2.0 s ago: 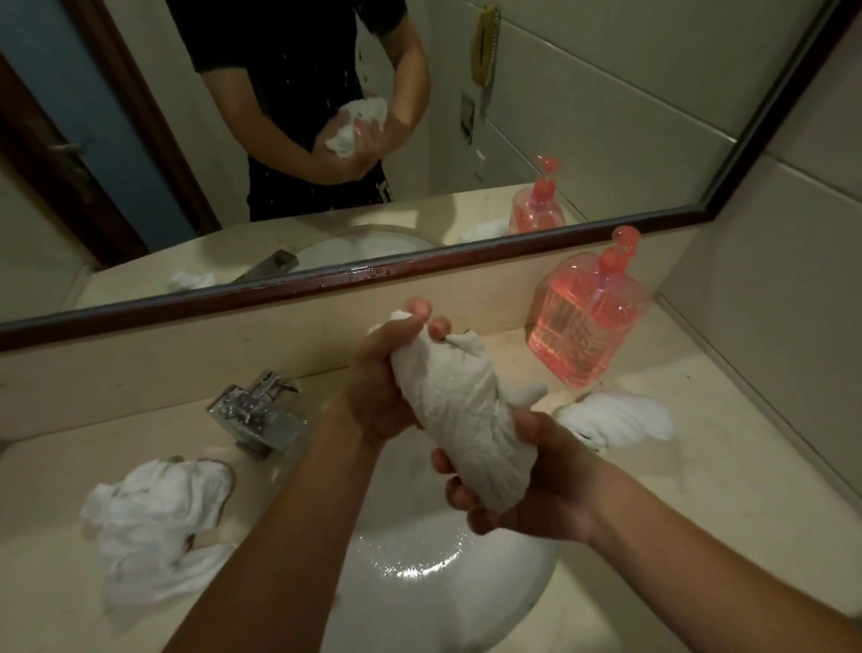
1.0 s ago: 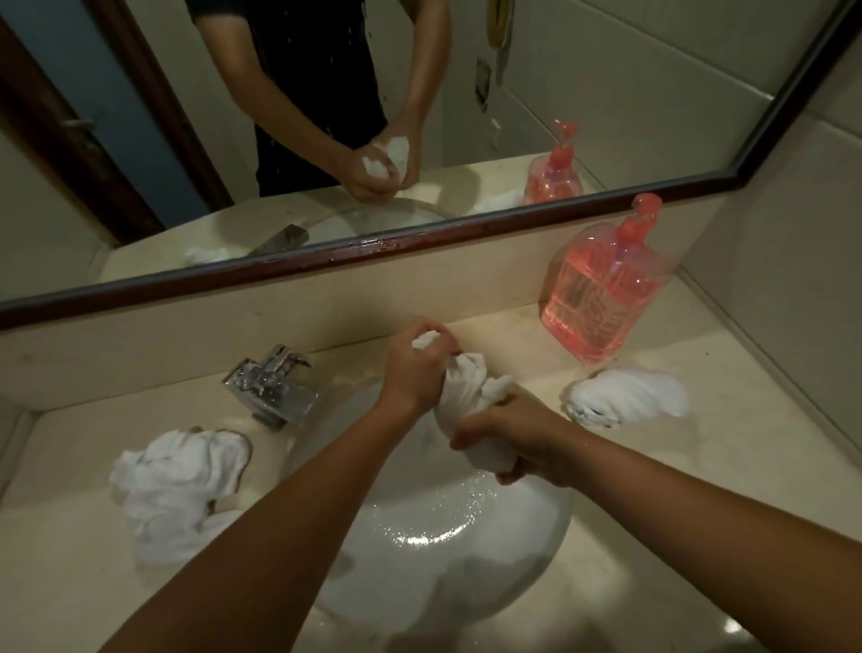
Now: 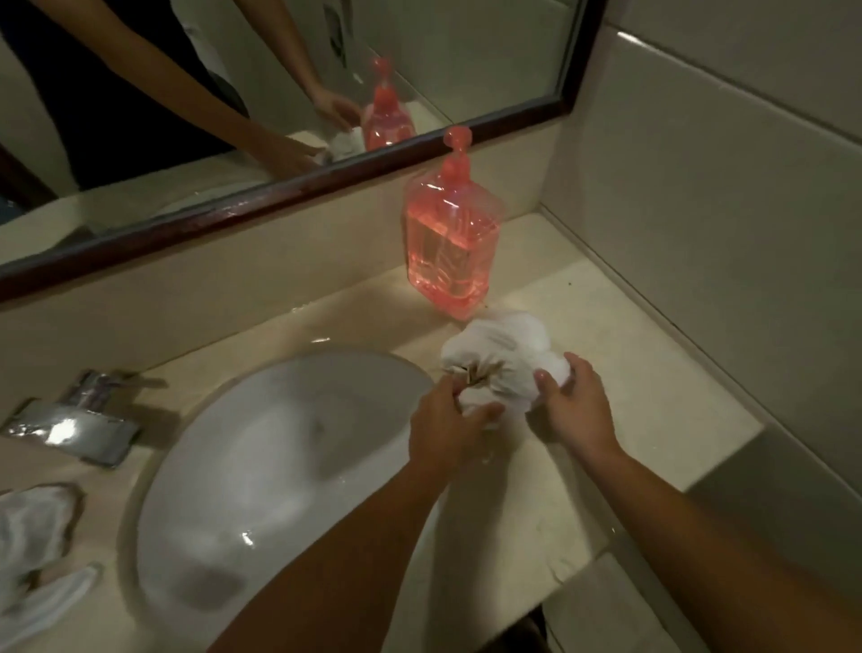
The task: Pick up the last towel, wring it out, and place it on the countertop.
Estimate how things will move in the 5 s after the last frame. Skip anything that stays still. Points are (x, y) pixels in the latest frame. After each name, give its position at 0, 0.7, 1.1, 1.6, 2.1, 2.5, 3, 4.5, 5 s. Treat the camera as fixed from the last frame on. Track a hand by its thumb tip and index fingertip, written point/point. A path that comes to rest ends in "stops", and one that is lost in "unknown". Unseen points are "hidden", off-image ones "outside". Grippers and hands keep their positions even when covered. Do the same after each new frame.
small white towel: (509, 384) (427, 455) stops
white towel with dark label: (34, 559) (34, 559) (34, 559) (17, 545) (17, 543) (41, 481) (129, 324) (159, 256) (174, 251)
left hand: (497, 405)/(472, 389) (158, 462)/(161, 467) outside outside outside unknown
right hand: (536, 374)/(559, 362) (193, 437)/(190, 408) outside outside/(4, 513) outside outside outside outside outside

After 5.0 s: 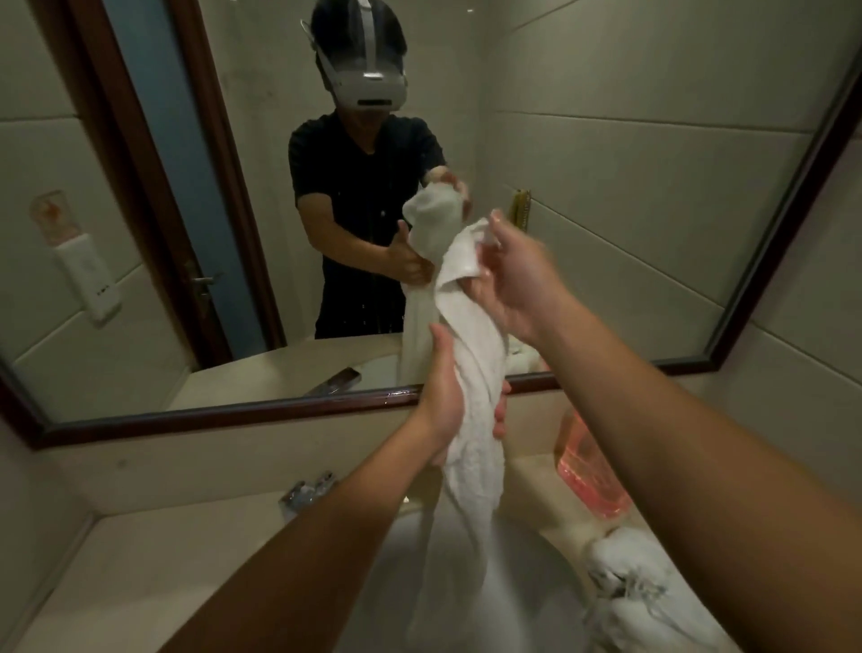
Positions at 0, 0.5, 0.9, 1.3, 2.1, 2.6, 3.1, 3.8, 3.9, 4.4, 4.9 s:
white towel with dark label: (469, 424) (475, 449) (462, 434) (469, 439) (452, 442) (463, 432) (452, 447) (483, 460) (484, 462) (462, 379) (361, 426)
left hand: (431, 320)/(521, 375) (413, 292)/(478, 330) (405, 351)/(486, 390) (417, 315)/(485, 354) (457, 259)/(439, 345) (455, 306)/(446, 362) (456, 310)/(435, 339) (506, 354)/(491, 336) (509, 338)/(490, 335) (471, 282)/(432, 291) (302, 341)/(289, 342)
right hand: (481, 216)/(462, 240) (479, 394)/(451, 409) (466, 328)/(448, 342) (497, 332)/(483, 395) (438, 366)/(439, 343) (440, 373)/(438, 358) (432, 371)/(428, 362) (469, 374)/(453, 383) (483, 365)/(466, 385) (530, 414)/(456, 419) (466, 417)/(447, 411)

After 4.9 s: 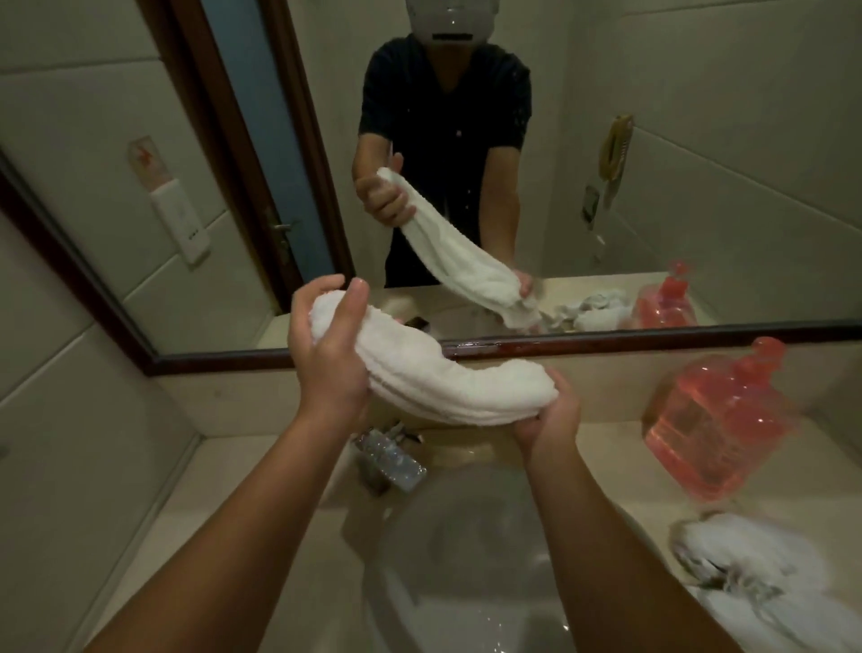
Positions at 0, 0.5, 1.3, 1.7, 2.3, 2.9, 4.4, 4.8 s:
white towel with dark label: (428, 377) (494, 370) (535, 427) (517, 453) (533, 462) (532, 416) (543, 482) (533, 449)
left hand: (365, 280)/(353, 281) (541, 355)/(516, 273) (527, 352)/(519, 367) (533, 396)/(522, 407) (536, 415)/(525, 415) (511, 347)/(532, 385) (549, 429)/(533, 430) (511, 373)/(518, 415)
right hand: (543, 375)/(522, 367) (562, 246)/(510, 240) (583, 410)/(478, 435) (523, 505)/(509, 436) (513, 513)/(543, 452) (527, 482)/(528, 413) (517, 516)/(561, 478) (542, 534)/(555, 412)

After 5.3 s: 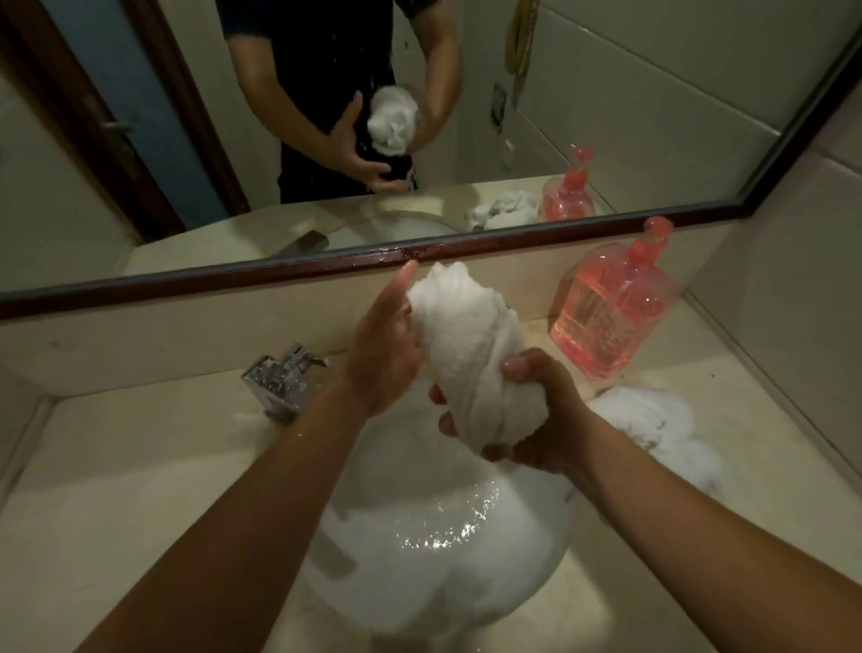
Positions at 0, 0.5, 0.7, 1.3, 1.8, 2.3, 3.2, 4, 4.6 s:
white towel with dark label: (474, 357) (475, 378) (477, 383) (476, 393) (455, 358) (480, 349) (484, 361) (456, 332) (445, 343)
left hand: (436, 271)/(458, 274) (463, 282)/(457, 275) (471, 301)/(470, 288) (472, 318)/(473, 320) (434, 278)/(425, 323) (395, 256)/(420, 264) (461, 274)/(460, 292) (470, 282)/(461, 290) (434, 277)/(437, 307)
right hand: (492, 380)/(429, 386) (537, 363)/(431, 390) (465, 416)/(445, 408) (443, 412)/(444, 407) (479, 423)/(479, 313) (510, 397)/(437, 388) (541, 345)/(449, 372) (423, 362)/(457, 354) (459, 414)/(469, 302)

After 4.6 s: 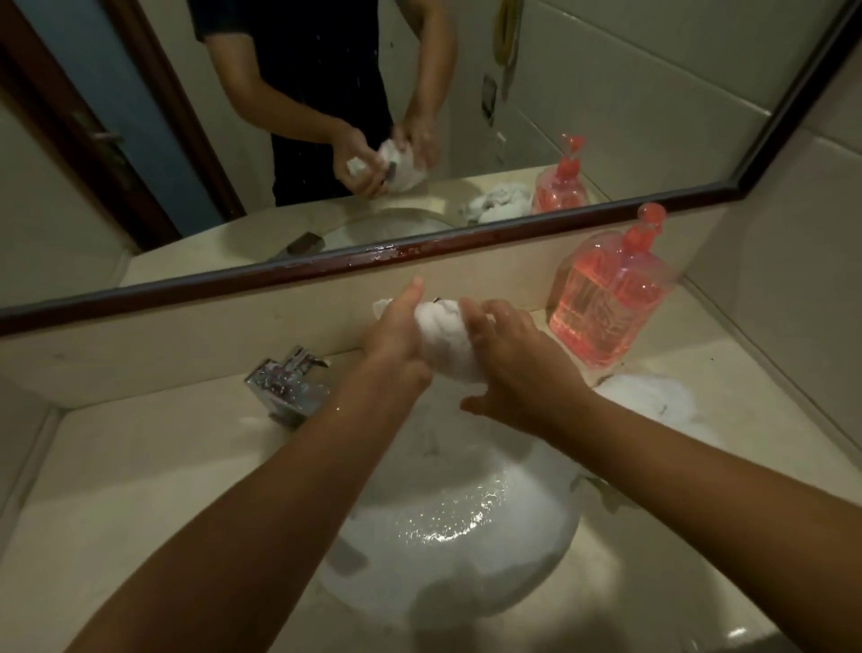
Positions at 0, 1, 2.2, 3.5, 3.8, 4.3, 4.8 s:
white towel with dark label: (444, 338) (493, 352) (466, 332) (495, 379) (489, 389) (487, 396) (484, 366)
left hand: (430, 273)/(435, 303) (466, 276)/(468, 257) (458, 271)/(442, 274) (484, 300)/(488, 293) (475, 325)/(482, 322) (482, 335)/(484, 337) (464, 317)/(454, 306)
right hand: (461, 408)/(466, 297) (564, 318)/(455, 370) (465, 410)/(484, 282) (479, 417)/(469, 418) (455, 415)/(460, 418) (454, 406)/(465, 414) (477, 408)/(507, 340)

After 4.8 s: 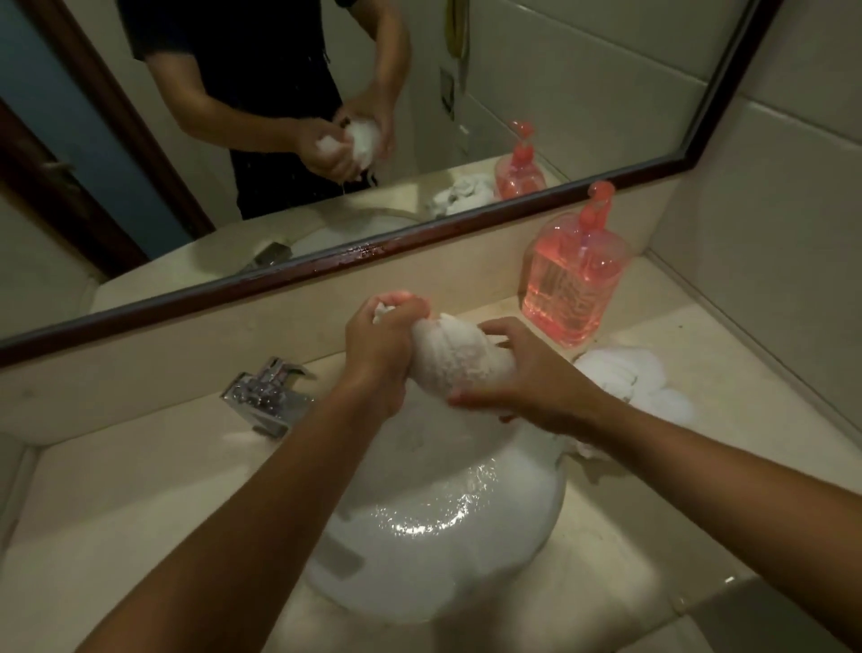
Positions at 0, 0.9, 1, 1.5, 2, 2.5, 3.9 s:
white towel with dark label: (451, 355) (412, 363) (409, 360) (423, 351) (424, 346) (432, 357) (643, 464)
left hand: (427, 310)/(417, 301) (375, 287)/(397, 261) (335, 283)/(399, 258) (388, 278)/(394, 255) (408, 252)/(405, 260) (420, 286)/(414, 299) (583, 434)/(583, 438)
right hand: (446, 396)/(471, 328) (425, 379)/(364, 394) (426, 372)/(362, 401) unknown

